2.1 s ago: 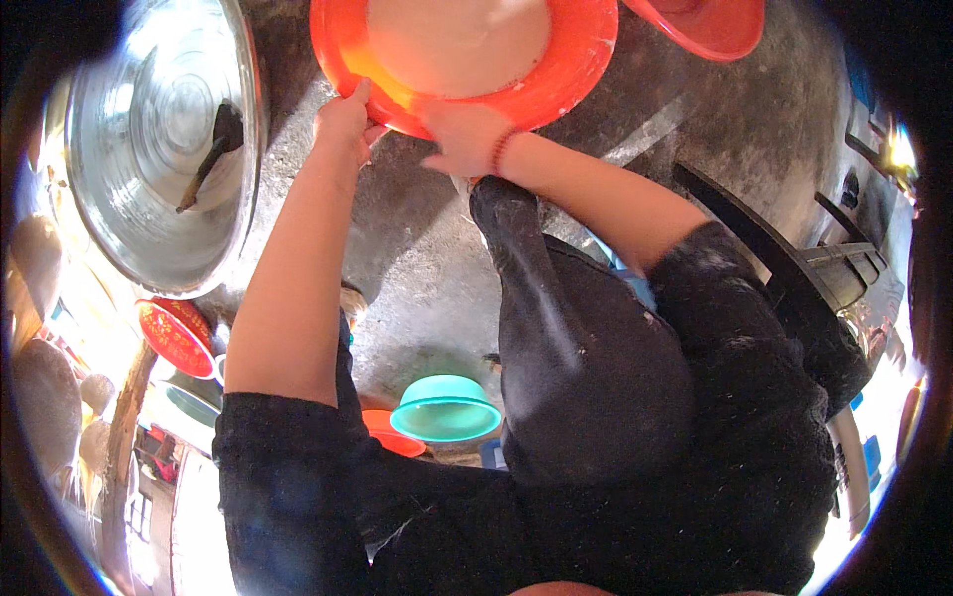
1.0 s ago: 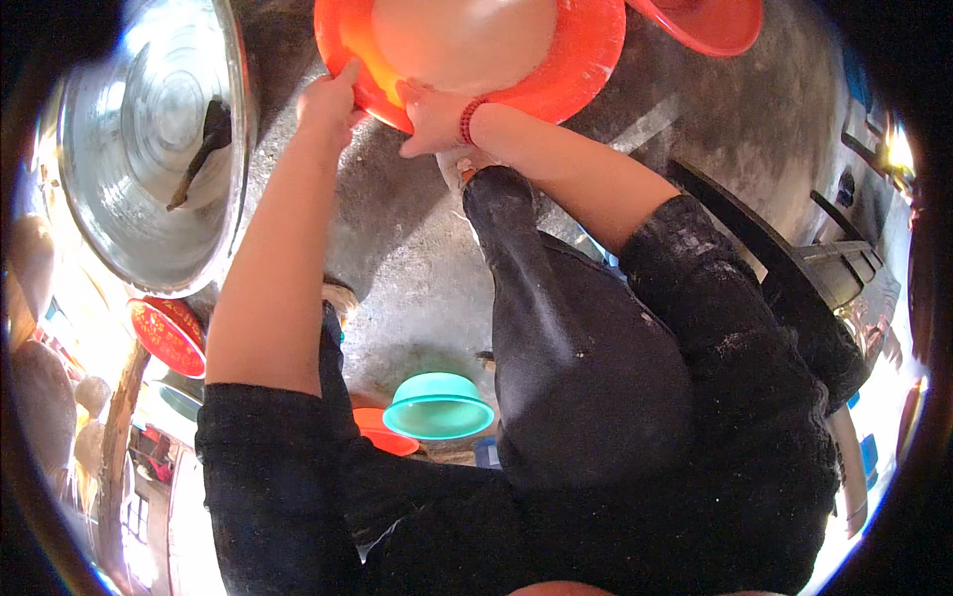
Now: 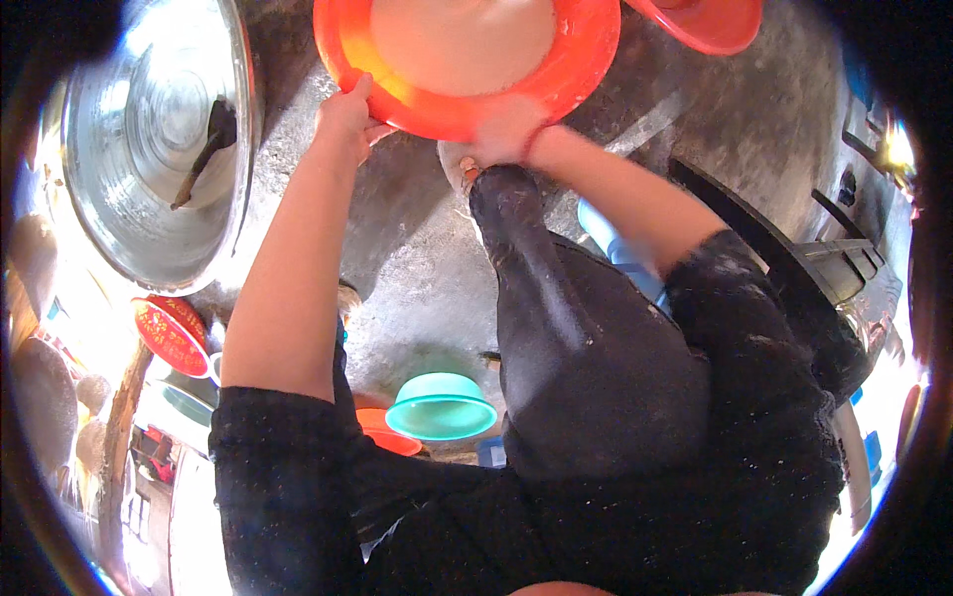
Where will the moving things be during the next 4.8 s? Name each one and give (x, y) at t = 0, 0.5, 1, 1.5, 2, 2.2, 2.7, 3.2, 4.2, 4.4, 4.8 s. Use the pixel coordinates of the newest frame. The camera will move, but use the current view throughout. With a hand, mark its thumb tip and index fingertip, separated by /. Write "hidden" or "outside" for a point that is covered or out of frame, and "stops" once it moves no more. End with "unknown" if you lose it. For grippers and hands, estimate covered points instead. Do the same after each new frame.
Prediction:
left hand: (367, 75)/(373, 88) (364, 71)/(369, 81) (381, 85)/(387, 93) (351, 71)/(354, 84) (382, 107)/(391, 111) (380, 103)/(385, 105) (357, 82)/(360, 92) (391, 106)/(400, 111) (380, 90)/(383, 97) stops
right hand: (478, 132)/(475, 117) (559, 88)/(558, 76) (514, 114)/(516, 111) (435, 134)/(437, 122) (440, 171)/(439, 141) (524, 146)/(508, 108) (497, 137)/(499, 126) (456, 151)/(450, 140) (451, 123)/(453, 108) (428, 107)/(411, 86) (488, 6)/outside

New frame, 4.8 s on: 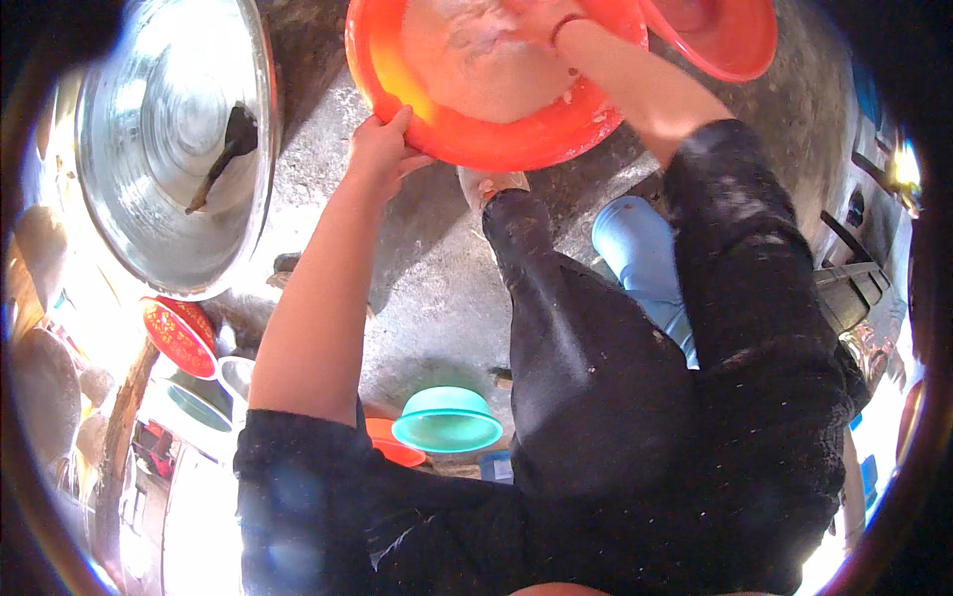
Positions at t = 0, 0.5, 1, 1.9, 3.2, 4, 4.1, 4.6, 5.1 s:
large orange plastic basin: (494, 49) (496, 51) (498, 54) (489, 52) (501, 58) (502, 64) (511, 66) stops
left hand: (406, 108)/(408, 113) (407, 107)/(409, 114) (405, 101)/(410, 109) (405, 103)/(409, 109) (407, 102)/(410, 108) (417, 115)/(422, 119) (424, 111)/(428, 114) (428, 108)/(431, 114) (422, 107)/(423, 113)
right hand: (511, 26)/(511, 9) (458, 163)/(463, 140) (586, 122)/(583, 111) (473, 149)/(475, 145) (431, 167)/(436, 126) (503, 174)/(508, 150) (558, 147)/(571, 123) (544, 138)/(548, 114) (445, 114)/(425, 74)

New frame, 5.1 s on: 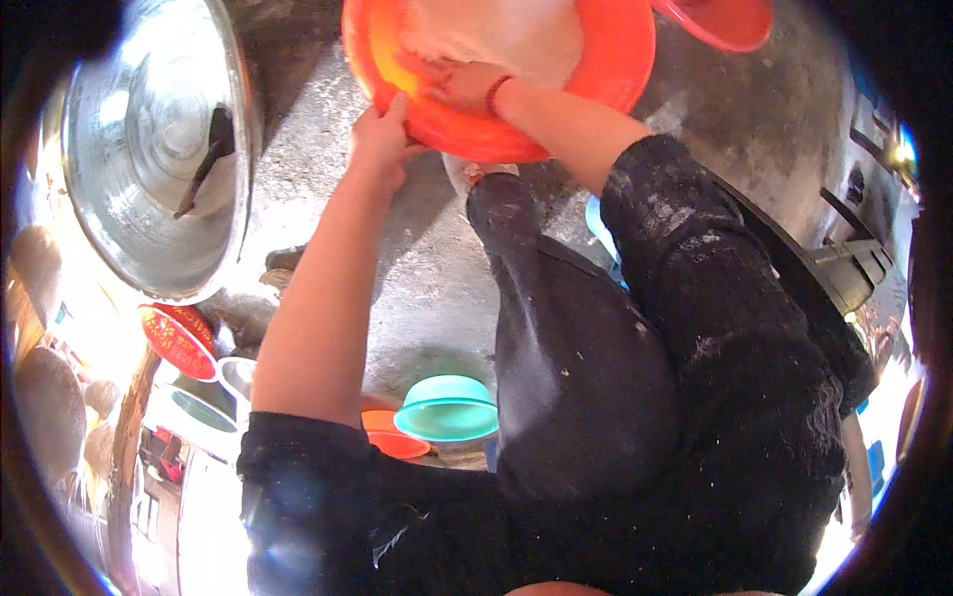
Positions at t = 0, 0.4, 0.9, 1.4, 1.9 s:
right hand: (424, 98)/(401, 60) (531, 18)/outside (450, 32)/outside (448, 52)/(433, 27) (491, 88)/(497, 55)

